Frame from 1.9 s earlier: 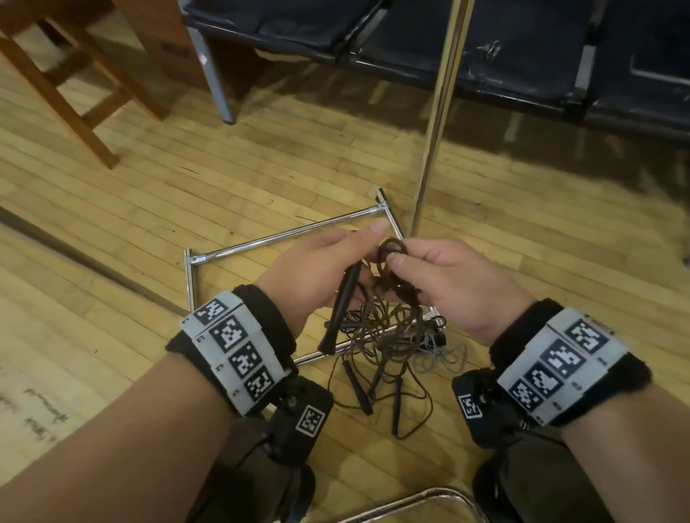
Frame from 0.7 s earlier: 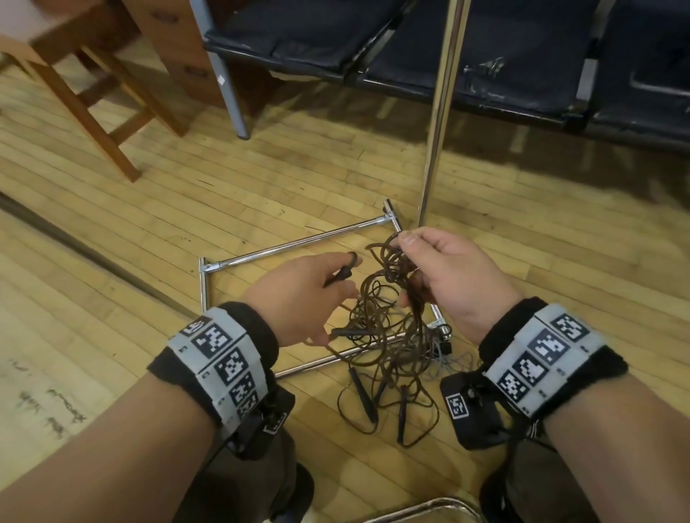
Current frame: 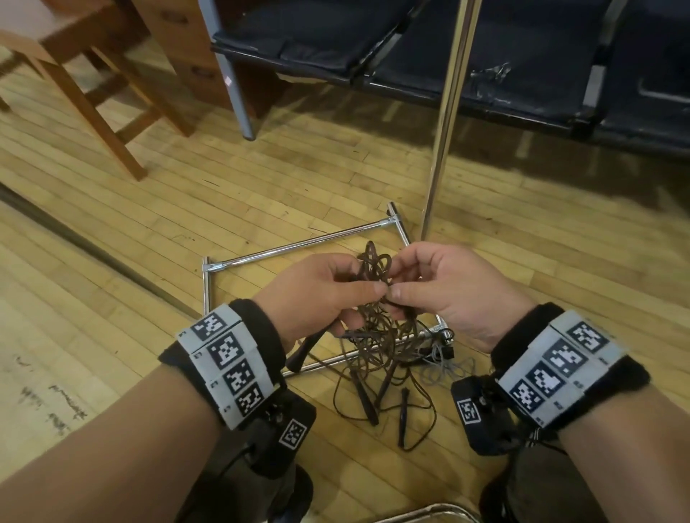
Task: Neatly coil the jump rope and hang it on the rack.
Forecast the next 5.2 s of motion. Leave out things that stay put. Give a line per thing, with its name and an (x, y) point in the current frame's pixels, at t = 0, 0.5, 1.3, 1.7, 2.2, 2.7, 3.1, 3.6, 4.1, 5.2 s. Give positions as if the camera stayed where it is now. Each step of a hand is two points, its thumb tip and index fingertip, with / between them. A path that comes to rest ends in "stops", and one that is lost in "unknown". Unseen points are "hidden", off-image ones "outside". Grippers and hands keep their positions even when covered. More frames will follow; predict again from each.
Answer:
brown jump rope with black handles: (375, 291) (370, 289) (356, 295) (364, 304) (362, 300) (367, 305) (349, 289) (357, 303) (347, 288) (358, 284)
left hand: (384, 288)/(379, 292) (352, 279)/(359, 282) (341, 284)/(350, 290) (345, 295)/(355, 302) (345, 296)/(351, 297) (369, 302)/(371, 300) (344, 286)/(341, 292) (352, 289)/(355, 301) (339, 279)/(338, 284) (349, 274)/(348, 279)
right hand: (391, 295)/(388, 277) (415, 262)/(403, 251) (386, 273)/(371, 234) (387, 278)/(384, 284) (384, 293)/(361, 276) (395, 274)/(384, 282) (515, 208)/(500, 207) (378, 292)/(354, 270) (474, 229)/(474, 240) (387, 274)/(380, 294)

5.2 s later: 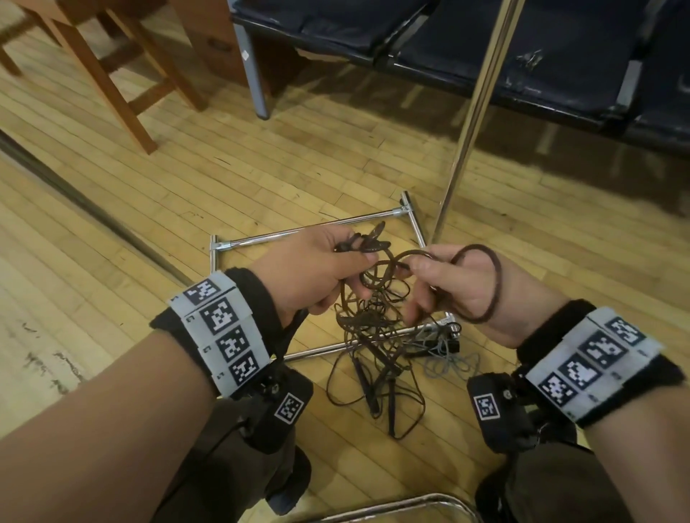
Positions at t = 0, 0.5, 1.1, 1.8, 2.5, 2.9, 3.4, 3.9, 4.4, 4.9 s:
brown jump rope with black handles: (377, 267) (355, 255) (380, 276) (341, 204) (373, 262) (382, 253) (393, 272) (388, 254) (380, 247) (392, 259)
left hand: (369, 257)/(367, 262) (355, 261)/(363, 259) (364, 263)/(364, 273) (281, 181)/(269, 198) (398, 258)/(384, 276) (368, 269)/(352, 290) (414, 287)/(398, 294) (398, 259)/(382, 281) (417, 247)/(394, 268) (430, 293)/(415, 280)
right hand: (410, 259)/(399, 280) (488, 275)/(481, 237) (426, 262)/(427, 268) (460, 258)/(462, 277) (419, 236)/(409, 254) (499, 263)/(495, 252) (411, 274)/(404, 283) (455, 220)/(449, 237) (419, 273)/(409, 265) (424, 264)/(422, 274)

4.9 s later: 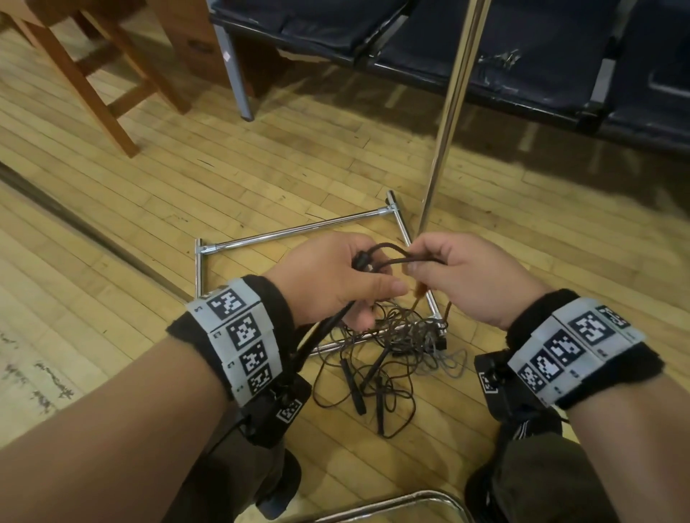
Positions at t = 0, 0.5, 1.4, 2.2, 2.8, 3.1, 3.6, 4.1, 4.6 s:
brown jump rope with black handles: (369, 259) (357, 211) (406, 218) (447, 234) (396, 292) (392, 286) (391, 317) (397, 297) (381, 275)
left hand: (405, 291)/(391, 279) (368, 214)/(366, 224) (423, 225)/(422, 237) (451, 200)/(448, 211) (388, 325)/(384, 302) (403, 319)/(382, 309) (385, 339)/(386, 325) (403, 324)/(385, 319) (385, 287)/(369, 288)
right hand: (401, 262)/(399, 273) (412, 255)/(415, 277) (397, 261)/(386, 244) (462, 231)/(440, 253) (423, 255)/(418, 269) (417, 250)/(417, 269) (400, 305)/(401, 314) (430, 269)/(414, 278) (413, 299)/(418, 315)

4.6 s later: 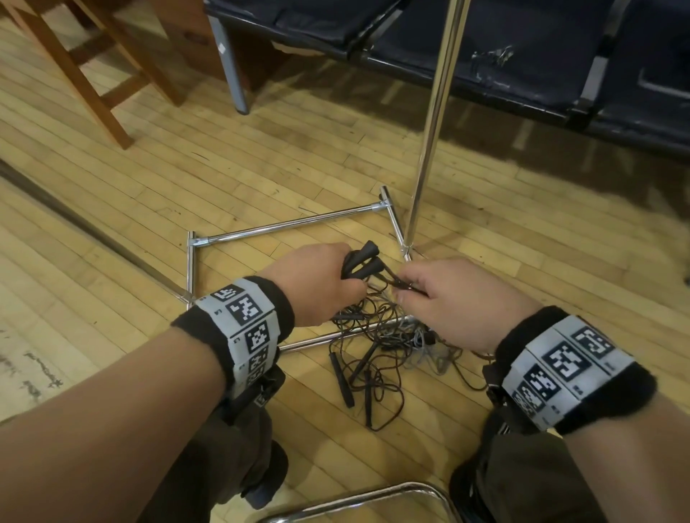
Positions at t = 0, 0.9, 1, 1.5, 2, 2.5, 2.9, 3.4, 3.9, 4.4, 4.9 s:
brown jump rope with black handles: (362, 264) (358, 283) (367, 300) (402, 259) (364, 239) (371, 261) (381, 284) (411, 327) (361, 245) (398, 324) (419, 341)
left hand: (367, 277)/(351, 277) (358, 296)/(344, 300) (364, 318)/(355, 318) (408, 292)/(403, 289) (370, 262)/(360, 268) (374, 282)/(361, 285) (382, 308)/(365, 303) (394, 353)/(384, 345) (367, 266)/(355, 270) (384, 345)/(372, 337) (409, 369)/(402, 360)
right hand: (393, 289)/(398, 304) (387, 298)/(388, 312) (392, 289)/(391, 301) (407, 237)/(393, 263) (387, 269)/(393, 286) (387, 273)/(401, 296) (386, 282)/(404, 287) (384, 269)/(401, 275) (374, 281)/(381, 299) (377, 287)/(394, 292) (380, 251)/(392, 297)

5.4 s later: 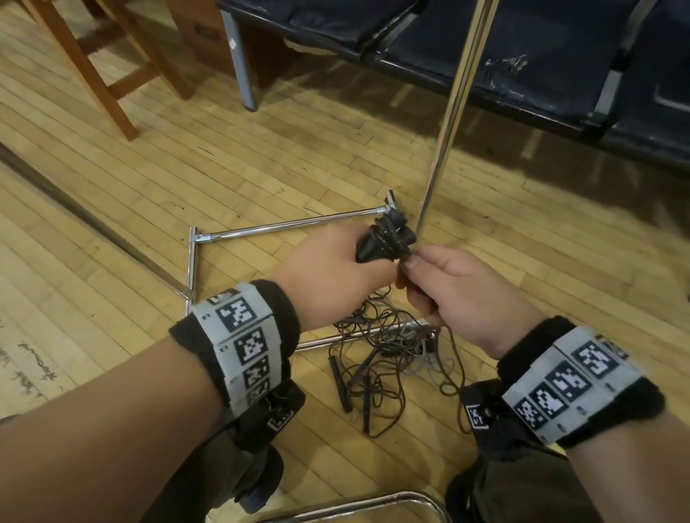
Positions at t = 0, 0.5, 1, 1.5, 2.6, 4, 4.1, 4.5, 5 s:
brown jump rope with black handles: (385, 239) (377, 274) (380, 307) (423, 375) (415, 344) (401, 274) (406, 254) (383, 272) (360, 245)
left hand: (393, 266)/(383, 266) (372, 290)/(360, 286) (370, 323)/(366, 311) (404, 392)/(408, 378) (397, 361)/(383, 359) (368, 259)/(340, 202) (381, 253)/(376, 251) (382, 250)/(392, 275) (386, 225)/(378, 238)
right hand: (404, 256)/(395, 282) (383, 308)/(408, 320) (389, 348)/(410, 343) (377, 297)/(411, 317) (406, 291)/(413, 301) (405, 252)/(401, 271) (415, 231)/(410, 253) (404, 240)/(403, 277) (408, 283)/(406, 298)

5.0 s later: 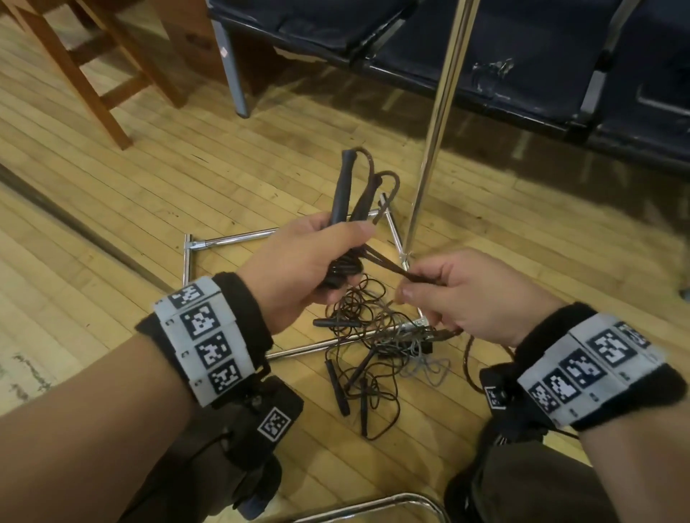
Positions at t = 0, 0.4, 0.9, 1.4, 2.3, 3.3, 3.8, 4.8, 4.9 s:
brown jump rope with black handles: (347, 250) (386, 378) (328, 268) (377, 276) (342, 242) (375, 348) (358, 291) (356, 291) (373, 290)
left hand: (372, 230)/(365, 242) (359, 403)/(367, 376) (328, 291)/(326, 284) (403, 300)/(398, 301) (354, 265)/(348, 260) (375, 384)/(374, 370) (357, 298)/(347, 303) (382, 278)/(386, 276) (391, 309)/(403, 300)
right hand: (396, 286)/(394, 301) (389, 331)/(393, 328) (368, 319)/(369, 326) (384, 313)/(377, 319) (382, 314)/(388, 333) (392, 326)/(388, 330) (381, 299)/(382, 296) (369, 303)/(364, 316) (383, 299)/(375, 310)

